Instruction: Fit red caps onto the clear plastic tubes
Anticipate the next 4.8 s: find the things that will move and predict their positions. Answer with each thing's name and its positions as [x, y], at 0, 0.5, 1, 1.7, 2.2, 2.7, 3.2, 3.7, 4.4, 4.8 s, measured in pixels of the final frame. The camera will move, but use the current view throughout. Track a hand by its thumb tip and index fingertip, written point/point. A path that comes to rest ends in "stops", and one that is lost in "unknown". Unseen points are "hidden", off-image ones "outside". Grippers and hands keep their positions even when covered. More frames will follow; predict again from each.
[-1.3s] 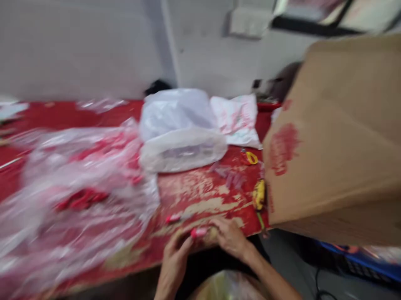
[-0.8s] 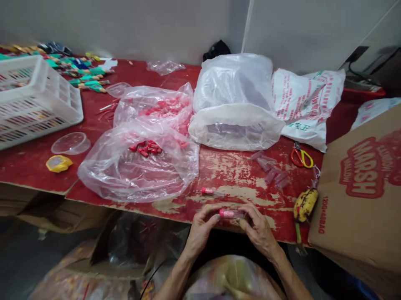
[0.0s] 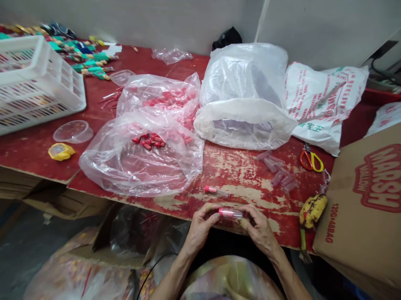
right hand: [243, 218]/[238, 211] [242, 217]/[238, 211] [240, 214]/[238, 214] [241, 220]/[239, 215] [242, 217]/[239, 209] [243, 215]/[240, 206] [241, 217]/[239, 211] [240, 218]/[239, 220] [240, 222]/[235, 218] [242, 220]/[240, 216]

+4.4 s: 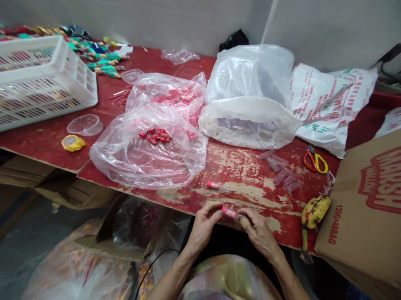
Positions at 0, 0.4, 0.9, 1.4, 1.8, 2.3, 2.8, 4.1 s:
right hand: [241, 218]/[236, 213] [243, 216]/[241, 212] [242, 215]/[238, 212] [244, 219]/[241, 213] [244, 215]/[242, 216] [247, 221]/[245, 214] [245, 216]/[242, 211] [247, 217]/[246, 211]

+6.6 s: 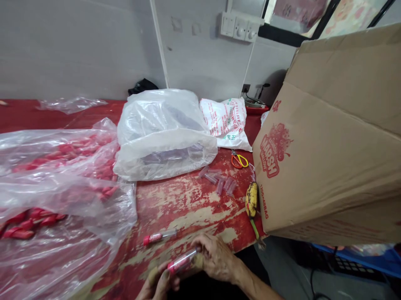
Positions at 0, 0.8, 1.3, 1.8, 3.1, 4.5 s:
right hand: [195, 258]/[193, 253] [195, 261]/[192, 258] [198, 258]/[197, 262] [194, 255]/[192, 252] [197, 252]/[204, 265] [197, 260]/[192, 254]

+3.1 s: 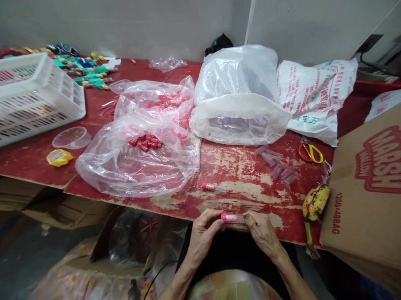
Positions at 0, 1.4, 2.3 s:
right hand: [245, 214]/[247, 227] [243, 220]/[239, 213] [241, 218]/[237, 213]

